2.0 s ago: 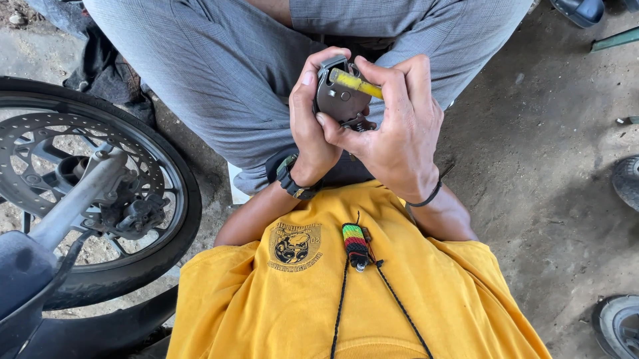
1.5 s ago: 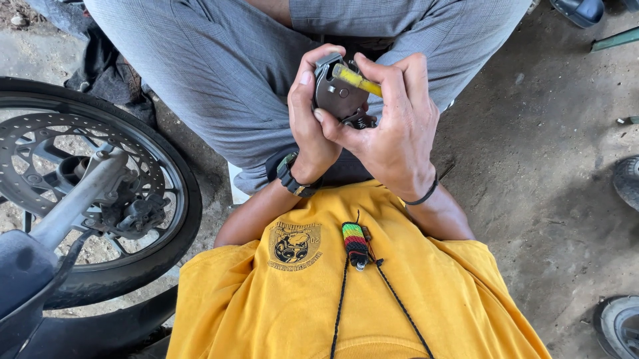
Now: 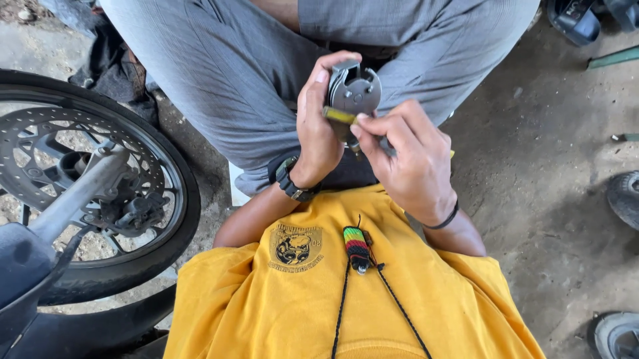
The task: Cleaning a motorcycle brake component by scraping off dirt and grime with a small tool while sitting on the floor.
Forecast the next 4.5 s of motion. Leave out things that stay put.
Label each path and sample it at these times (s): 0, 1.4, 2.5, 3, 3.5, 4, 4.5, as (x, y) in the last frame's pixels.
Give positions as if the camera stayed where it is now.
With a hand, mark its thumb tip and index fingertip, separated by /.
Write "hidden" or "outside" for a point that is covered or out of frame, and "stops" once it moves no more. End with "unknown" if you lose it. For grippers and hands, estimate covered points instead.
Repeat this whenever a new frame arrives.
round metal motorcycle part with spring: (353, 98) (344, 89) (346, 87) (339, 89) (349, 89) (341, 91) (347, 91)
yellow utility knife: (384, 133) (371, 144) (366, 135) (369, 150) (368, 138) (366, 148) (365, 133)
left hand: (321, 78)/(355, 62) (301, 72)/(332, 50) (308, 75)/(341, 55) (298, 68)/(330, 50) (310, 75)/(344, 54) (303, 71)/(334, 52) (307, 76)/(342, 56)
right hand: (358, 127)/(366, 125) (352, 136)/(354, 123) (341, 117)/(349, 112) (345, 138)/(352, 130) (343, 118)/(351, 115) (342, 136)/(350, 132) (341, 119)/(348, 114)

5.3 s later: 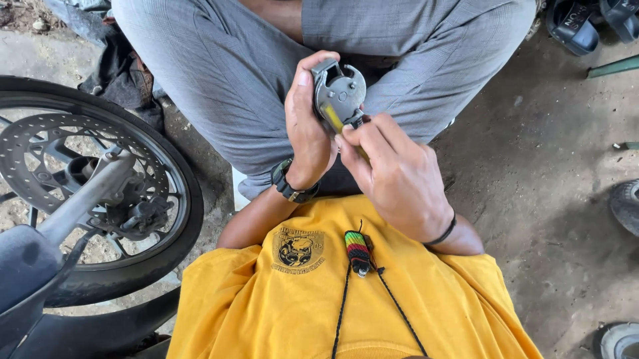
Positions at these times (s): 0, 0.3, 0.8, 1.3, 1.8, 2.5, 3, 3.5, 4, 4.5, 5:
yellow utility knife: (364, 156) (366, 152) (370, 149) (371, 152) (371, 147) (374, 141) (377, 128) (377, 135) (385, 137) (394, 136) (401, 127)
right hand: (345, 143)/(351, 139) (346, 141)/(352, 137) (346, 135)/(352, 128) (351, 138)/(358, 133) (352, 136)/(359, 131) (352, 125)/(361, 125) (355, 111)/(362, 112) (353, 122)/(361, 121) (361, 121)/(368, 120) (369, 119)/(376, 118) (377, 117)/(388, 118)

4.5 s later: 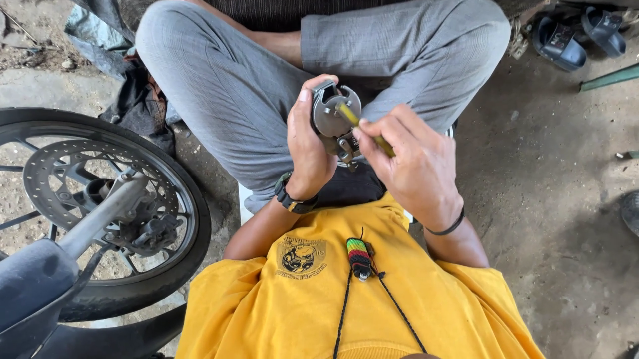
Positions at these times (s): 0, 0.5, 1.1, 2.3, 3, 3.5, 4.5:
round metal motorcycle part with spring: (336, 116) (330, 115) (329, 116) (326, 122) (327, 130) stops
yellow utility knife: (385, 148) (392, 139) (408, 135) (416, 121) (421, 81) (418, 68) (418, 49)
left hand: (302, 94)/(332, 81) (297, 89)/(330, 78) (300, 87)/(335, 81) (297, 91)/(334, 87) (306, 95)/(342, 101) stops
right hand: (362, 133)/(368, 132) (370, 132)/(379, 132) (376, 129)/(386, 128) (370, 115)/(387, 131) (372, 115)/(383, 123) (366, 108)/(376, 108) (347, 115)/(381, 97)

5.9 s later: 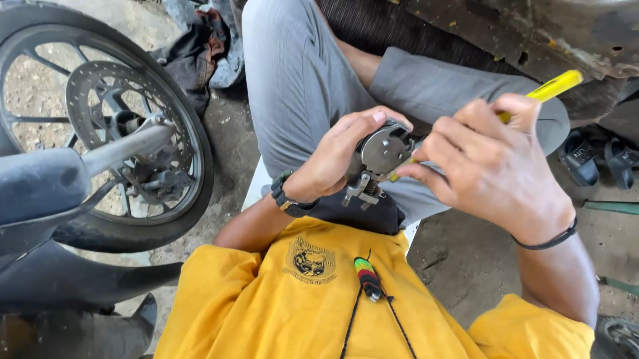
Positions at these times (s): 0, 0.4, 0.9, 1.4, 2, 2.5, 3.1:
round metal motorcycle part with spring: (383, 155) (385, 157) (390, 155) (389, 155) (389, 155) (393, 155) (397, 163)
yellow utility knife: (486, 126) (501, 122) (495, 136) (506, 137) (504, 140) (497, 150) (515, 153)
left hand: (377, 115)/(406, 131) (382, 118)/(409, 135) (386, 117)/(415, 131) (384, 121)/(413, 130) (383, 116)/(412, 127) (391, 119)/(418, 130) (395, 128)/(422, 140)
right hand: (397, 156)/(433, 155) (404, 155)/(440, 153) (405, 160)/(441, 156) (411, 156)/(441, 158) (412, 159)/(443, 161) (411, 162)/(447, 164) (428, 164)/(458, 168)

